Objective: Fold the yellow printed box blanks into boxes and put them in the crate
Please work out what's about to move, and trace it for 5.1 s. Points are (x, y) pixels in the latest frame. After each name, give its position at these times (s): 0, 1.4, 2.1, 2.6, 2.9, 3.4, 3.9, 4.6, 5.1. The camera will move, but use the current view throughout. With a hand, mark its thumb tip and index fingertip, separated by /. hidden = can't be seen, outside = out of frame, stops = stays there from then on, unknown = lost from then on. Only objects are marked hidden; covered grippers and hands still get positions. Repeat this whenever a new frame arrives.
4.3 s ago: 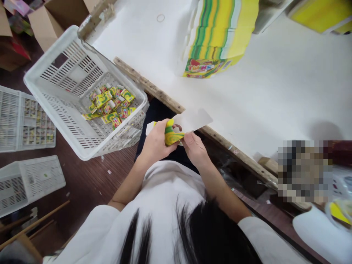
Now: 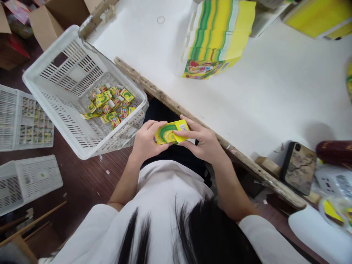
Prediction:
yellow printed box: (172, 133) (172, 130) (172, 131) (172, 130) (172, 131) (172, 131) (167, 126) (99, 100) (99, 100)
yellow printed box: hidden hidden hidden hidden hidden hidden (173, 139) (166, 132) (158, 129)
left hand: (172, 142)/(167, 124) (170, 139)/(168, 122) (172, 139)/(167, 123) (171, 139)/(167, 123) (172, 139)/(167, 123) (172, 140)/(168, 123) (164, 135)/(160, 118) (160, 131)/(155, 121) (155, 135)/(155, 118)
right hand: (177, 142)/(172, 133) (175, 138)/(177, 120) (175, 138)/(176, 121) (175, 138)/(176, 123) (175, 138)/(176, 123) (175, 139)/(176, 123) (180, 134)/(185, 117) (176, 142)/(173, 136) (166, 145)/(174, 134)

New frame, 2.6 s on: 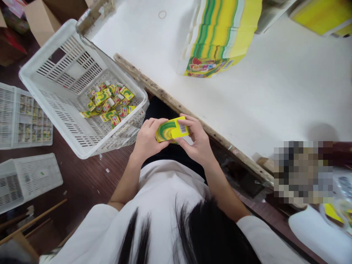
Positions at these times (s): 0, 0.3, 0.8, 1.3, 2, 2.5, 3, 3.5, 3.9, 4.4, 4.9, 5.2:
yellow printed box: (172, 129) (172, 130) (172, 130) (167, 125) (99, 98) stops
yellow printed box: hidden hidden hidden (174, 139) (166, 132) (158, 129) (151, 127) (162, 119) (162, 132) (165, 134) stops
left hand: (172, 139)/(168, 122) (173, 139)/(168, 123) (173, 140)/(169, 123) (165, 135)/(161, 118) (160, 131)/(156, 120) (156, 135)/(156, 118) (143, 136)/(153, 124) (132, 132)/(128, 118) (169, 142)/(162, 124) (171, 143)/(167, 121) (169, 144)/(171, 126) (173, 144)/(168, 125)
right hand: (176, 138)/(177, 122) (176, 138)/(177, 123) (176, 139)/(178, 123) (182, 134)/(186, 116) (176, 142)/(174, 135) (167, 145)/(175, 134) (158, 141)/(162, 132) (176, 131)/(172, 130) (171, 137)/(177, 117) (175, 131)/(161, 122) (176, 123)/(164, 117) (168, 130)/(161, 120)

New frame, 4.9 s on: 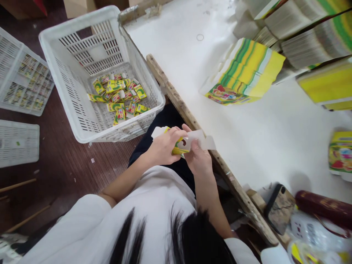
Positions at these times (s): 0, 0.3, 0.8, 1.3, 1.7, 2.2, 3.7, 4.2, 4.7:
yellow printed box: (179, 143) (180, 144) (187, 141) (187, 139) (180, 141) (179, 142) (170, 142) (171, 145) (165, 136)
left hand: (176, 153)/(186, 136) (180, 154)/(184, 135) (184, 143)/(181, 133) (184, 149)/(175, 124) (187, 158)/(180, 125) (185, 161)/(177, 121) (182, 147)/(172, 132) (184, 155)/(176, 136) (176, 147)/(170, 126)
right hand: (195, 136)/(180, 126) (186, 140)/(177, 128) (211, 137)/(204, 124) (201, 137)/(204, 124) (196, 137)/(190, 129) (200, 137)/(189, 132) (193, 138)/(185, 131) (190, 136)/(190, 131) (179, 145)/(177, 134)

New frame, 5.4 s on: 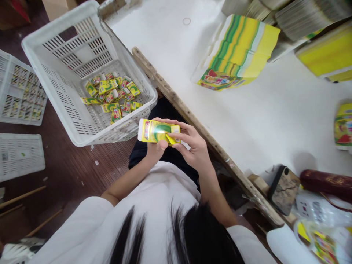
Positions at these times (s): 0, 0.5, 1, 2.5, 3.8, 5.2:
yellow printed box: (160, 132) (110, 94) (114, 106) stops
yellow printed box: hidden (171, 136) (170, 134) (183, 126) (182, 136) (182, 135)
left hand: (166, 146)/(168, 123) (107, 104)/(132, 95) (164, 130)/(163, 121) (145, 132)/(138, 108) (186, 148)/(178, 131) (184, 148)/(177, 130)
right hand: (170, 144)/(168, 137) (196, 140)/(196, 134) (176, 145)/(176, 139) (198, 135)/(193, 131) (197, 138)/(184, 122) (199, 134)/(183, 128)

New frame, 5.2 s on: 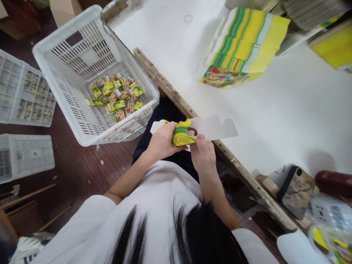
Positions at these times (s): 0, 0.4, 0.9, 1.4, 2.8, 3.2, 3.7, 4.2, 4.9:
left hand: (186, 147)/(179, 129) (185, 147)/(179, 129) (189, 149)/(182, 133) (185, 145)/(181, 131) (197, 155)/(184, 132) (196, 151)/(183, 133) (192, 150)/(185, 133) (192, 151)/(184, 137) (190, 152)/(185, 131)
right hand: (200, 132)/(185, 127) (201, 132)/(186, 124) (204, 132)/(189, 122) (199, 141)/(194, 117) (200, 132)/(188, 121) (197, 133)/(186, 124) (195, 135)/(186, 123) (194, 139)/(183, 124) (208, 130)/(186, 116)

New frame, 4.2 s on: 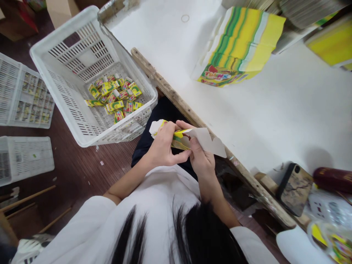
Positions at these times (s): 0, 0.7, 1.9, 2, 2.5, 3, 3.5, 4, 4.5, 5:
yellow printed box: (180, 138) (184, 137) (186, 133) (188, 132) (174, 129) (173, 132) (120, 71) (112, 85) stops
left hand: (190, 150)/(183, 136) (189, 151)/(184, 130) (179, 144)/(180, 121) (177, 142)/(178, 125) (183, 144)/(169, 116) (176, 131)/(170, 122) (142, 113)/(110, 96) (160, 122)/(156, 112) (166, 132)/(165, 120) (165, 134)/(166, 121)
right hand: (193, 138)/(182, 123) (206, 129)/(184, 116) (196, 129)/(199, 109) (198, 130)/(209, 107) (186, 138)/(182, 121) (177, 143)/(176, 132) (182, 137)/(181, 128) (174, 141)/(172, 139) (178, 140)/(179, 131) (183, 139)/(187, 127)

